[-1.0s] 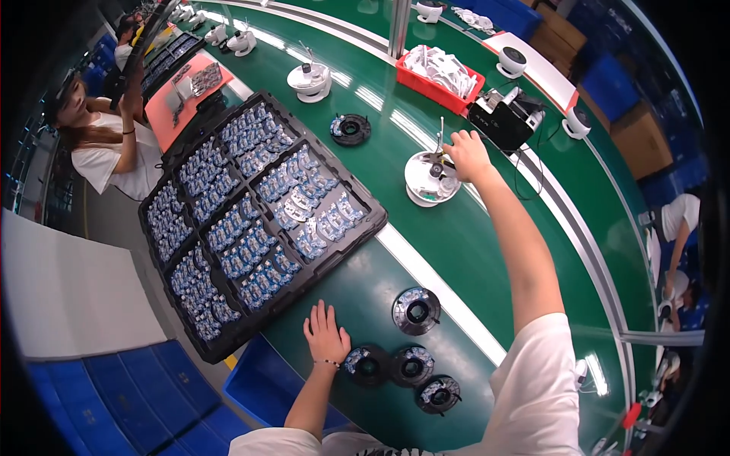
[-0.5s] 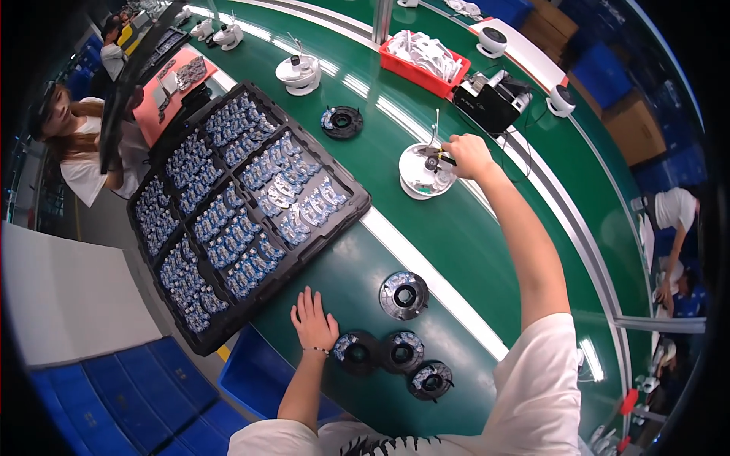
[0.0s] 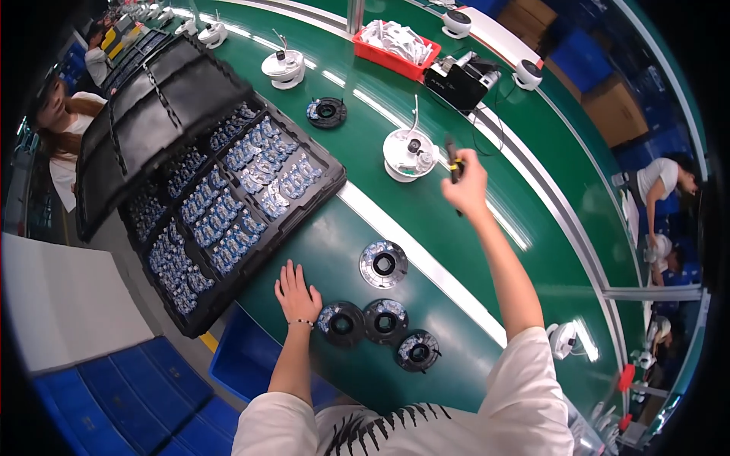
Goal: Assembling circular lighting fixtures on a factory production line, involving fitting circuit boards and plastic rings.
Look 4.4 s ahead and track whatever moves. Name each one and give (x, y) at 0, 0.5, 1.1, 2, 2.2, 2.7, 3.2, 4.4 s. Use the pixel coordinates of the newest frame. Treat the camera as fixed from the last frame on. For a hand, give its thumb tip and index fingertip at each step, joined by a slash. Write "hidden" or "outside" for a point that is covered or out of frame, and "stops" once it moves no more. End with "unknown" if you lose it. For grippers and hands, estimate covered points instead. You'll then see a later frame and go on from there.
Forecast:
yellow and black cutting pliers: (454, 165) (400, 156) (409, 162) (467, 284) (419, 251) (213, 161) (212, 163) (192, 22)
black ring with blue circuit board: (326, 112) (326, 112) (326, 112) (326, 112) (326, 112) (326, 112) (326, 112) (381, 218)
right hand: (449, 177)/(456, 158) (407, 172)/(412, 155) (418, 171)/(422, 159) (487, 289)/(482, 280) (436, 267)/(424, 259) (208, 185)/(197, 168) (204, 183)/(192, 174) (401, 232)/(394, 221)

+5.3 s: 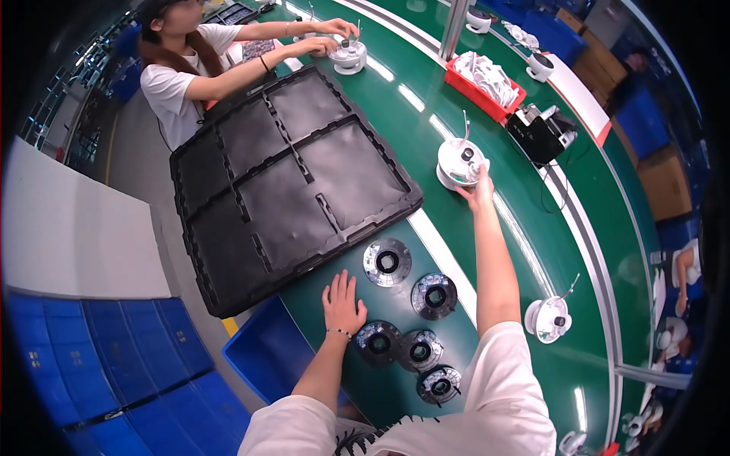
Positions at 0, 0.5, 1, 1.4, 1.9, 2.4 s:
white round fixture housing: (461, 163) (460, 145) (319, 129) (327, 155) (362, 164) hidden
left hand: (360, 303)/(354, 279) (360, 306)/(352, 282) (354, 302)/(348, 278) (355, 303)/(349, 279) (356, 296)/(353, 273) (339, 260)/(332, 243)
right hand: (482, 163)/(474, 166) (464, 158)/(473, 150) (323, 149)/(336, 131) (330, 168)/(348, 157) (372, 217)/(400, 190) (506, 452)/(514, 447)

